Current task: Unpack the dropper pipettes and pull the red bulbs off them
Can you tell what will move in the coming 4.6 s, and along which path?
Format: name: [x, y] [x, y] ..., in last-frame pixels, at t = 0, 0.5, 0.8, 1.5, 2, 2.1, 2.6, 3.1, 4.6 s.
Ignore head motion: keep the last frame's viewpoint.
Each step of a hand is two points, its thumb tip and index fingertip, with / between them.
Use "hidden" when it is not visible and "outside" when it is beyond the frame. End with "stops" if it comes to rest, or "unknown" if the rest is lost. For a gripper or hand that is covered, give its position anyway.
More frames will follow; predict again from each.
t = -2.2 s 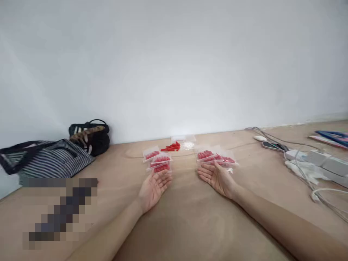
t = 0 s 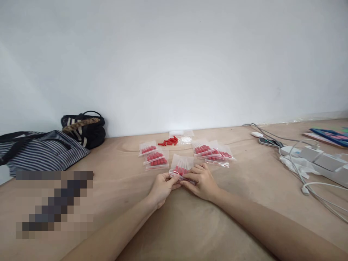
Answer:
clear zip bag: [181, 167] [181, 168] [181, 167] [180, 170] [182, 173] [182, 172] [182, 184] [182, 182] [182, 181]
left hand: [183, 175]/[182, 178] [187, 179]/[186, 180] [185, 178]/[185, 180] [184, 182]/[181, 189] [180, 184]/[184, 168] [180, 185]/[185, 172] [177, 192]/[182, 178] [177, 190]/[181, 176] unknown
right hand: [182, 182]/[183, 181] [187, 174]/[187, 179] [184, 179]/[184, 180] [186, 172]/[186, 179] [194, 174]/[195, 178] [195, 175]/[200, 178] [193, 180]/[190, 178] [189, 190]/[187, 176] [190, 177]/[194, 178]

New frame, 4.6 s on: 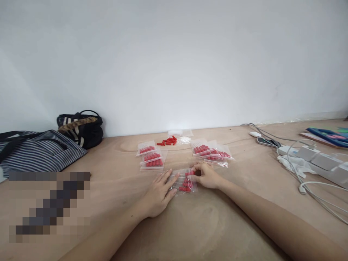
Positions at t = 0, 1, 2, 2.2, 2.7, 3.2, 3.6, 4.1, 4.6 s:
pair of red-bulb droppers: [188, 175] [218, 159] [189, 158] stops
pair of red-bulb droppers: hidden hidden hidden [183, 182] [188, 183] [211, 159] [213, 149] [196, 158] [195, 160]
right hand: [189, 177]/[193, 178] [214, 160]/[213, 161] [191, 167]/[192, 167] [191, 184]/[188, 180] [190, 187]/[183, 184] [213, 162]/[208, 159] [217, 152]/[214, 150] [198, 161]/[195, 160] [192, 181]/[191, 181]

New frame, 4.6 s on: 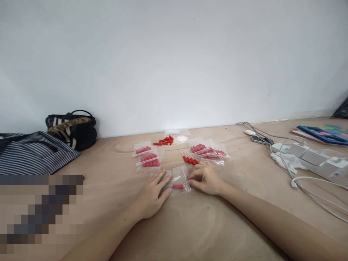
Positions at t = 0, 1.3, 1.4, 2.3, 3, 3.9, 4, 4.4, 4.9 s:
clear zip bag: [177, 180] [176, 181] [175, 180] [117, 175] stops
clear zip bag: [150, 165] [150, 165] [150, 165] [150, 165] [154, 159] [172, 173] stops
single red-bulb dropper: [177, 186] [195, 158] stops
left hand: [170, 189]/[171, 176] [167, 186]/[173, 179] [172, 192]/[177, 182] [120, 169]/[124, 171] [154, 165]/[157, 165] [182, 185]/[183, 192] [179, 185]/[180, 191] [182, 187]/[177, 190] [185, 189]/[178, 190]
right hand: [189, 180]/[189, 181] [196, 157]/[197, 161] [193, 158]/[196, 160] [196, 161]/[195, 162] [195, 164]/[195, 166] [189, 180]/[186, 179] [191, 181]/[189, 181] [189, 182]/[185, 184] [187, 183]/[185, 185]

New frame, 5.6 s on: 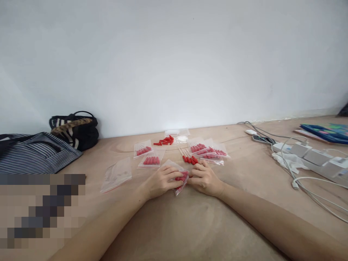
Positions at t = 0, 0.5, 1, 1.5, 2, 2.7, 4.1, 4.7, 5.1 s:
clear zip bag: [175, 175] [171, 175] [172, 174] [173, 175] [173, 175] [174, 175] [175, 180] [174, 178] [173, 187]
left hand: [179, 184]/[184, 184] [183, 179]/[183, 184] [181, 177]/[189, 177] [183, 175]/[186, 177] [182, 176]/[188, 177] [184, 176]/[188, 178] [181, 174]/[182, 181] [177, 172]/[182, 176] [178, 170]/[181, 166]
right hand: [189, 179]/[188, 184] [189, 177]/[188, 180] [188, 178]/[189, 182] [188, 176]/[189, 180] [187, 178]/[189, 183] [191, 176]/[189, 182] [187, 177]/[187, 181] [188, 165]/[191, 172] [180, 172]/[186, 176]

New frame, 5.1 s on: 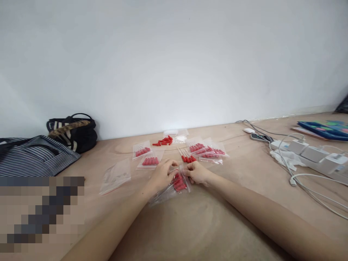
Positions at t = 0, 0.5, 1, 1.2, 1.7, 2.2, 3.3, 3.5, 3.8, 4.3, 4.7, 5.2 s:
pair of red-bulb droppers: hidden hidden hidden hidden hidden hidden hidden hidden [179, 182] [190, 180] [195, 179] [191, 150]
left hand: [177, 170]/[180, 166] [180, 170]/[181, 176] [179, 170]/[181, 178] [177, 169]/[182, 176] [177, 198]/[171, 168] [176, 199]/[175, 173] [173, 196]/[176, 177] stops
right hand: [179, 172]/[185, 176] [179, 175]/[186, 177] [181, 176]/[185, 177] [181, 174]/[186, 176] [187, 176]/[186, 173] [184, 179]/[180, 180] [187, 194]/[186, 185] [184, 190]/[182, 181] [184, 192]/[179, 185] [194, 184]/[192, 181] [197, 184]/[194, 180] [193, 153]/[193, 152]

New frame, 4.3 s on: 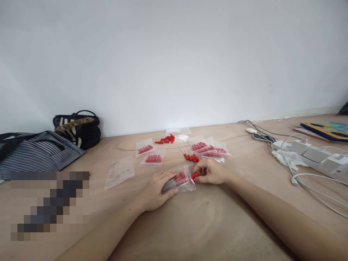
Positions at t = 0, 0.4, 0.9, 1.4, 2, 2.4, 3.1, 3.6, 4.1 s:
pair of red-bulb droppers: [193, 176] [198, 175] [194, 148] [181, 153] [169, 157] stops
bunch of three red-bulb droppers: [178, 179] [178, 179] [178, 179] [178, 179] [178, 179] [178, 179] [181, 183] [193, 179] [204, 174]
right hand: [196, 181]/[194, 178] [199, 181]/[196, 178] [195, 151]/[195, 150] [183, 155]/[181, 156] [195, 162]/[193, 164] [184, 185]/[185, 179] [183, 191]/[183, 179] [195, 187]/[189, 182] [203, 182]/[202, 174]

